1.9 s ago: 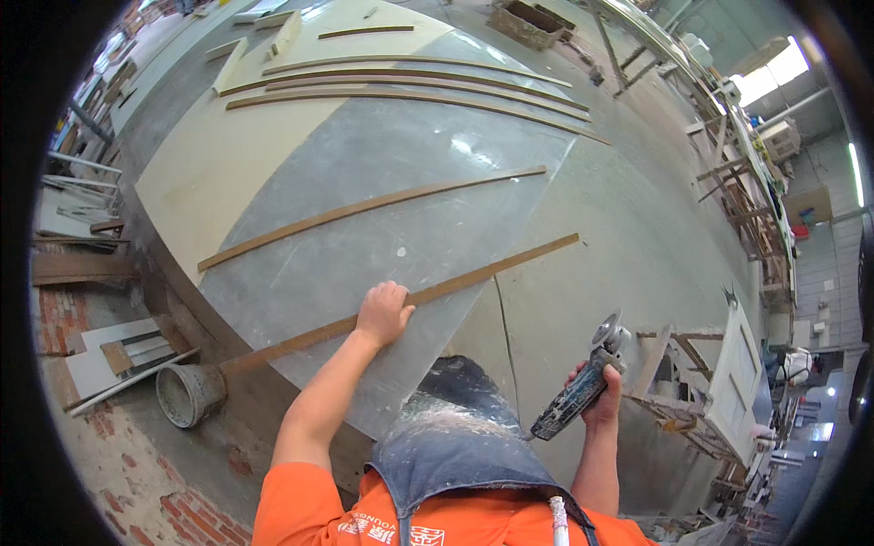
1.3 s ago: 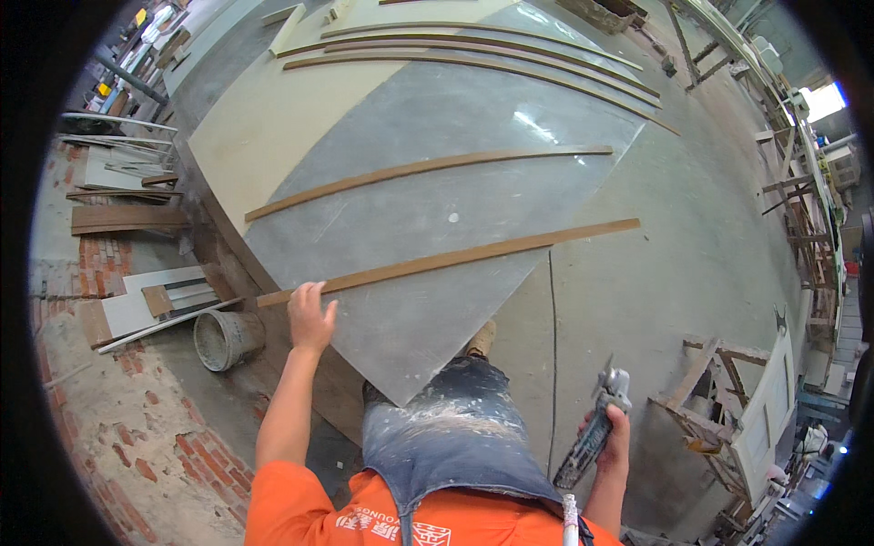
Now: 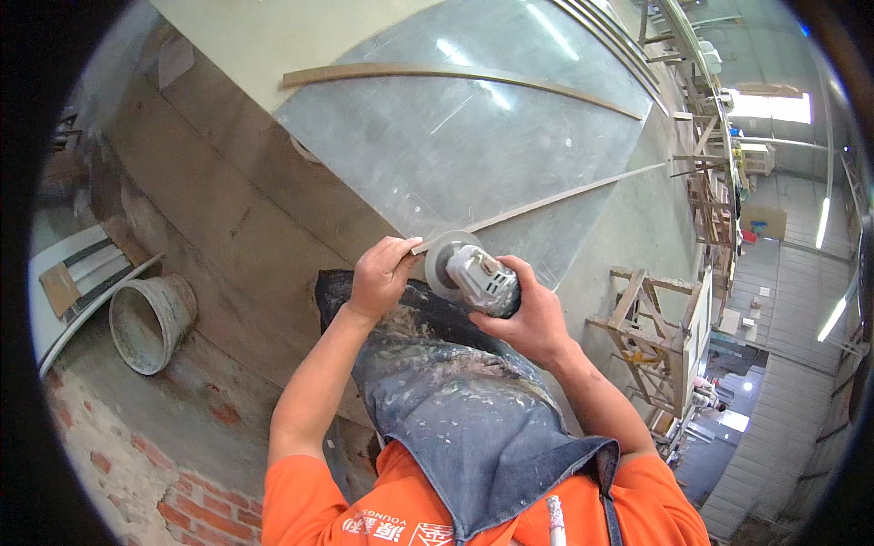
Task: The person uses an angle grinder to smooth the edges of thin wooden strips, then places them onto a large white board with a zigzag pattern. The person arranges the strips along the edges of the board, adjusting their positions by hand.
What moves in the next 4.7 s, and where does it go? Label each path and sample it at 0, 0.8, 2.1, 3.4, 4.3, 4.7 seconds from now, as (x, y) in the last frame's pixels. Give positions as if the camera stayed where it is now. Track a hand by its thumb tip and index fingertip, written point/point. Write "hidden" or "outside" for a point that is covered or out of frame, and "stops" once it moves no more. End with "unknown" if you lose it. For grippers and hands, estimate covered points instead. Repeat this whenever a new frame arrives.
angle grinder: (481, 280) (477, 272) (470, 278) (521, 257) (555, 236) (602, 230)
thin brown wooden strip: (546, 202) (537, 202) (531, 203) (520, 196) (517, 203) (524, 203)
left hand: (416, 256)/(420, 240) (407, 258)/(414, 242) (410, 261)/(415, 243) (384, 256)/(385, 243) (385, 261)/(386, 249) (359, 266)/(365, 255)
right hand: (477, 316)/(502, 259) (473, 304)/(499, 252) (468, 312)/(492, 257) (514, 280)/(539, 238) (543, 254)/(572, 220) (591, 227)/(609, 223)

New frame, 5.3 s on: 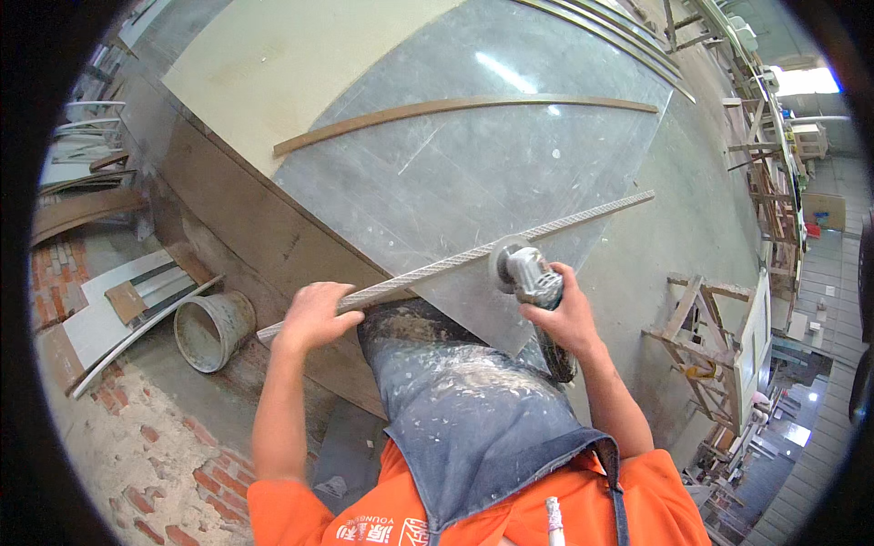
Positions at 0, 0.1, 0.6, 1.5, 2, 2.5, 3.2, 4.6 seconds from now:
angle grinder: (535, 283) (519, 286) (485, 288) (642, 236) (663, 241) (548, 283) (548, 269) (593, 345)
thin brown wooden strip: (467, 255) (461, 259) (490, 253) (518, 240) (509, 242) (470, 259) (482, 256) (521, 156)
left hand: (348, 315)/(341, 290) (367, 308)/(359, 296) (366, 305)/(353, 304) (339, 309)/(328, 312) (327, 306)/(318, 308) (356, 307)/(347, 303) (354, 308)/(347, 305) (327, 235)/(314, 229)
right hand: (525, 309)/(550, 267) (512, 315)/(534, 268) (490, 320)/(507, 270) (631, 240)/(655, 229) (657, 220)/(676, 222) (546, 308)/(565, 267) (545, 294)/(568, 255) (603, 323)/(609, 329)

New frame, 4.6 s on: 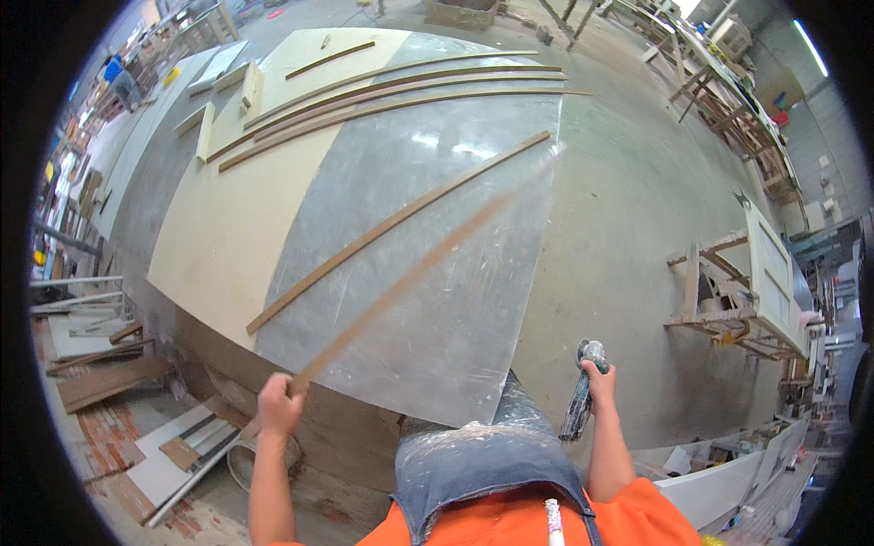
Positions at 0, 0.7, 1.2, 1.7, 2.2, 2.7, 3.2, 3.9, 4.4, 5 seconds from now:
angle grinder: (584, 385) (585, 397) (579, 385) (589, 360) (557, 359) (486, 365) (418, 398) (405, 407) (452, 357) (480, 339)
thin brown wooden strip: (417, 270) (379, 187) (344, 206) stops
thin brown wooden strip: (396, 218) (396, 218) (400, 228) (438, 315) (435, 329) (464, 299) (475, 284) (491, 277) (492, 278) (485, 278)
left hand: (303, 387)/(291, 385) (290, 266)/(277, 260) (316, 298)/(314, 281) (368, 408)/(363, 388) (334, 448)/(327, 437) (372, 418)/(364, 409) (381, 408)/(373, 399) (391, 395)/(385, 388) (389, 399)/(381, 391) (390, 400)/(383, 395)
right hand: (584, 362)/(597, 362) (584, 378)/(601, 378) (579, 364)/(596, 362) (584, 337)/(599, 324) (544, 335)/(555, 313) (478, 379)/(487, 335) (425, 423)/(419, 375) (419, 431)/(406, 386) (453, 380)/(456, 334) (473, 357)/(482, 317)

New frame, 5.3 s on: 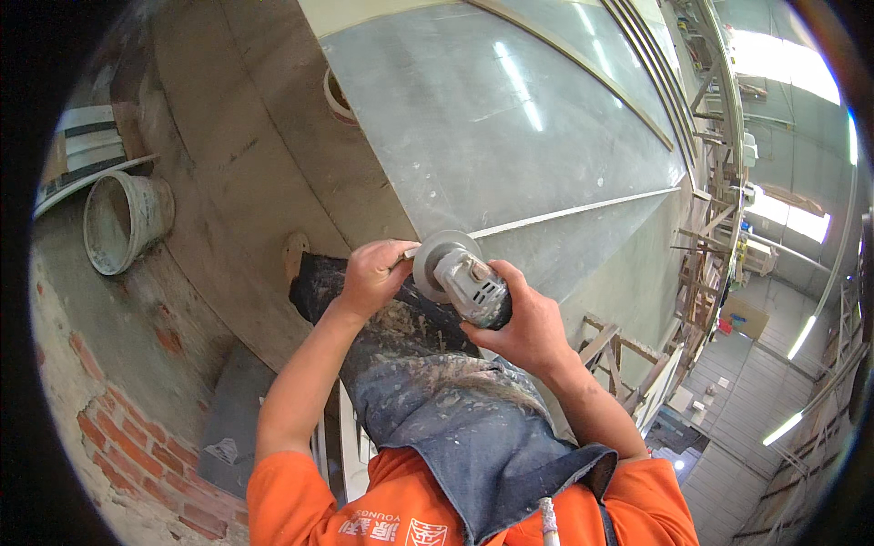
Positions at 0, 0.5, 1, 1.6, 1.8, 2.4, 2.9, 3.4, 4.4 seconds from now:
angle grinder: (470, 285) (538, 266) (619, 250) (511, 282) (483, 281) (605, 249) (643, 239) (634, 273) (604, 251)
thin brown wooden strip: (546, 216) (556, 214) (557, 213) (494, 224) (496, 225) (493, 228) (482, 222) (473, 232) (483, 223)
left hand: (416, 258)/(417, 246) (413, 258)/(412, 250) (390, 260)/(386, 258) (361, 279)/(345, 259) (364, 275)/(344, 272) (331, 279)/(314, 283) (308, 280)/(293, 286) (312, 281)/(301, 277) (324, 264)/(310, 266)
right hand: (471, 326)/(495, 263) (527, 292)/(560, 251) (612, 242)/(631, 239) (510, 317)/(530, 267) (491, 320)/(506, 266) (596, 266)/(619, 248) (638, 237)/(652, 238) (631, 268)/(642, 267) (594, 266)/(616, 250)

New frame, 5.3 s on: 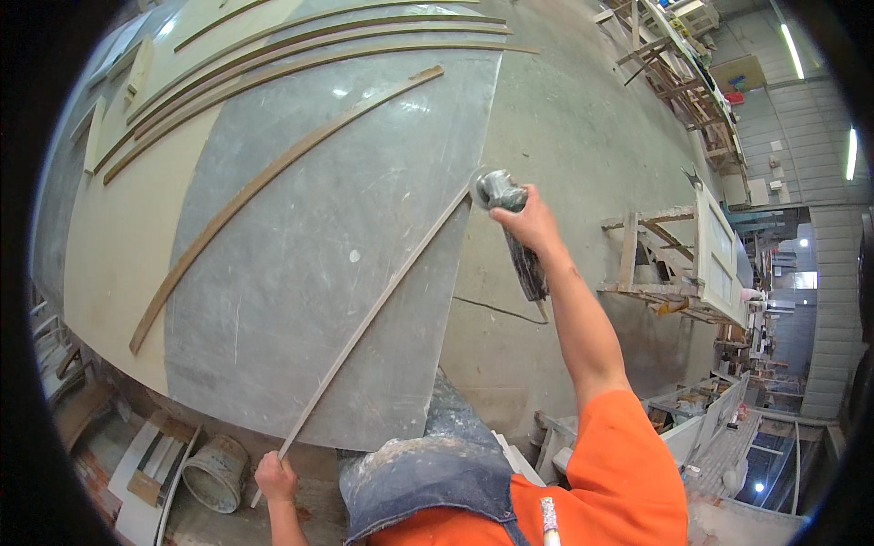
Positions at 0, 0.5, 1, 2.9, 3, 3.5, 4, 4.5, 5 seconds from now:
angle grinder: (511, 212) (400, 338) (445, 274) (352, 329) (353, 328) (355, 339) stops
thin brown wooden strip: (369, 317) (357, 329) (361, 323) outside outside (483, 545) (427, 110) (375, 27) (318, 41)
left hand: (285, 456)/(279, 459) (285, 451)/(279, 456) (285, 453)/(279, 459) outside outside outside (391, 91)/(396, 100) (389, 19)/(392, 26) (292, 74)/(284, 83)
right hand: (496, 208)/(523, 186) (412, 365)/(419, 315) (445, 300)/(464, 258) (427, 336)/(403, 314) (426, 332)/(406, 314) (515, 251)/(482, 230) (556, 154)/(549, 148) (539, 70)/(535, 65) (499, 36)/(495, 32)

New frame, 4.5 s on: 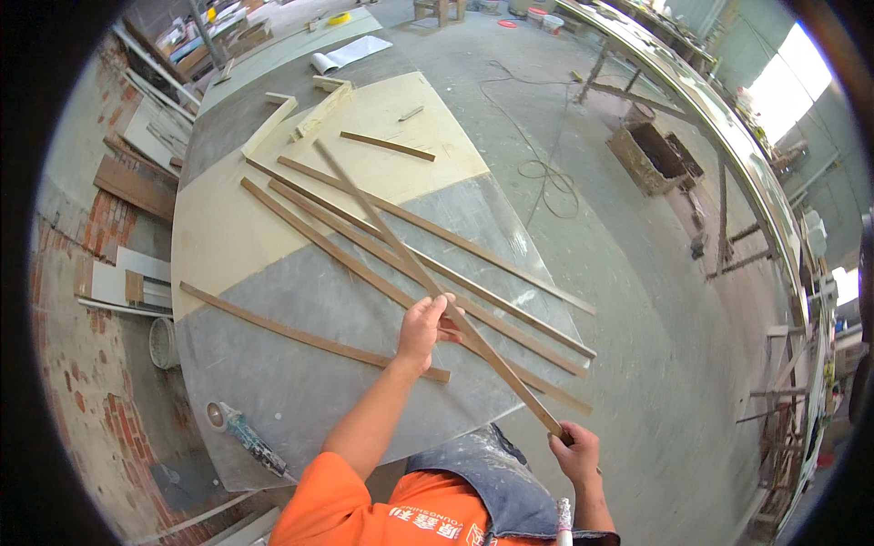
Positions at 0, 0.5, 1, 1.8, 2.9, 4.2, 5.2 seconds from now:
thin brown wooden strip: (434, 289) (428, 239) (414, 255) (419, 239) (479, 309) (687, 205) (573, 72)
pair of long wooden strips: (430, 246) (430, 246) (430, 246) (424, 233) (477, 304) (698, 205) (581, 70)
left hand: (440, 297)/(448, 301) (376, 258)/(374, 255) (359, 269)/(347, 265) (400, 238)/(386, 219) (414, 247)/(420, 256) (728, 283)/(726, 290) (420, 190)/(405, 200)
right hand: (551, 437)/(556, 428) (566, 369)/(569, 361) (546, 332)/(545, 323) (542, 310)/(542, 299) (588, 406)/(603, 391) (718, 321)/(711, 319) (641, 137)/(637, 136)

